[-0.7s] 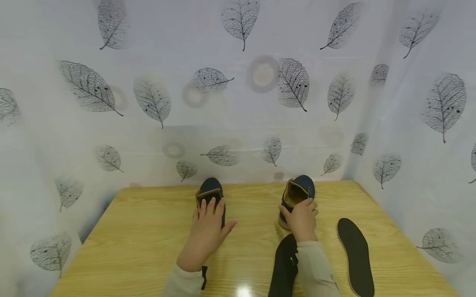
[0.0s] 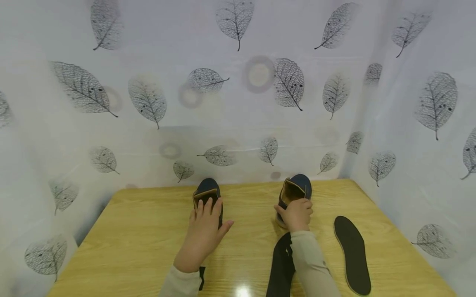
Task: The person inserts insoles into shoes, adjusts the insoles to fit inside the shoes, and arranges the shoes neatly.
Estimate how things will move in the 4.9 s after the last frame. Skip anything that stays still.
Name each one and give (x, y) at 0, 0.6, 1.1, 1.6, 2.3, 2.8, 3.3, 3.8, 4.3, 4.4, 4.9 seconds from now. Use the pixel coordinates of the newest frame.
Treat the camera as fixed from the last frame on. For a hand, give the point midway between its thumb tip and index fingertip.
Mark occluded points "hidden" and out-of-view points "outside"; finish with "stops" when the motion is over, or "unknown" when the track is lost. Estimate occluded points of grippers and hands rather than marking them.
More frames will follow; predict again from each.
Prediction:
navy slip-on shoe: (295, 196) (295, 196) (289, 197) (284, 201) (267, 213) (257, 225) (258, 229) (260, 232) (263, 235) (263, 235) (266, 239)
left hand: (227, 211) (230, 223) (229, 227) (228, 228) (228, 227) (229, 226) (230, 227) (229, 227) (230, 227) (231, 228) (252, 240)
right hand: (292, 203) (293, 202) (286, 205) (281, 207) (262, 223) (253, 240) (256, 246) (261, 250) (265, 253) (265, 252) (270, 250)

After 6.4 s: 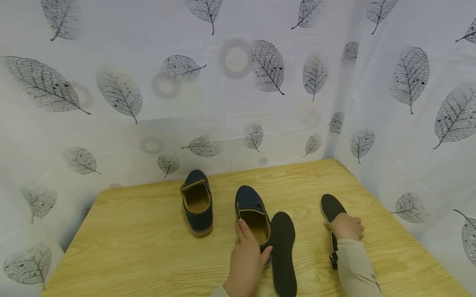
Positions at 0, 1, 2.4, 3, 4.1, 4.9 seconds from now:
black insole: (336, 219) (309, 207) (268, 224) (270, 228) (285, 240) (263, 243)
left hand: (255, 234) (255, 233) (255, 224) (258, 228) (246, 210) (245, 208)
right hand: (333, 225) (312, 208) (267, 225) (267, 228) (281, 243) (262, 237)

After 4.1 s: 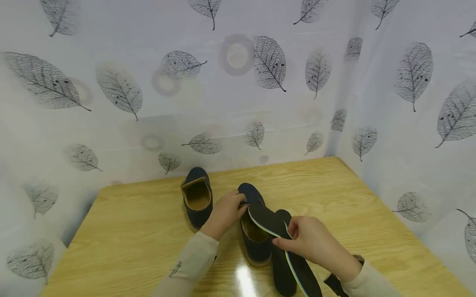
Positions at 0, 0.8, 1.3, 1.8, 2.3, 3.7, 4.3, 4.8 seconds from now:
black insole: (285, 240) (263, 240) (257, 233) (254, 231) (253, 227) (250, 222) stops
right hand: (281, 242) (262, 236) (253, 227) (250, 225) (247, 252) (255, 229) (249, 234) unknown

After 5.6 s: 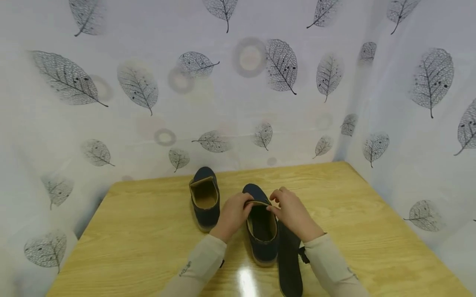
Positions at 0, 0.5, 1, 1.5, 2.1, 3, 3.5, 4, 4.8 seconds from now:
navy slip-on shoe: (205, 199) (205, 199) (205, 199) (205, 199) (205, 197) (208, 200) (212, 207) (215, 214) (218, 224)
left hand: (254, 204) (252, 205) (251, 206) (249, 206) (202, 196) (207, 205) (211, 213) (214, 222) (220, 231)
right hand: (268, 208) (266, 207) (266, 207) (266, 207) (266, 208) (274, 203) (276, 205) (279, 205) (283, 208)

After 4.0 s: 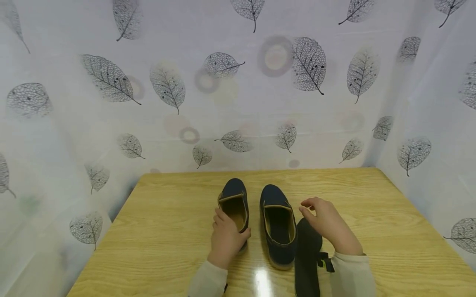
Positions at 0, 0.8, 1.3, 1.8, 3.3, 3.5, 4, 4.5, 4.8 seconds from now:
navy slip-on shoe: (234, 212) (237, 222) (237, 225) stops
black insole: (307, 258) (307, 258) (307, 258) hidden (306, 216) (283, 214) (266, 215) (263, 222) (260, 219)
left hand: (233, 219) (238, 229) (225, 213) (229, 207) (229, 207) (229, 207) (230, 202) (251, 220) (252, 219)
right hand: (300, 209) (304, 211) (312, 216) unknown

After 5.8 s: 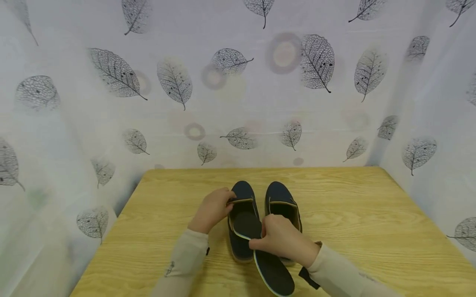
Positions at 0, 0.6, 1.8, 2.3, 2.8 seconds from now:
black insole: (260, 247) (248, 233) (244, 228) (242, 222) (241, 217)
right hand: (256, 243) (243, 227) (246, 253) (247, 240) (243, 227)

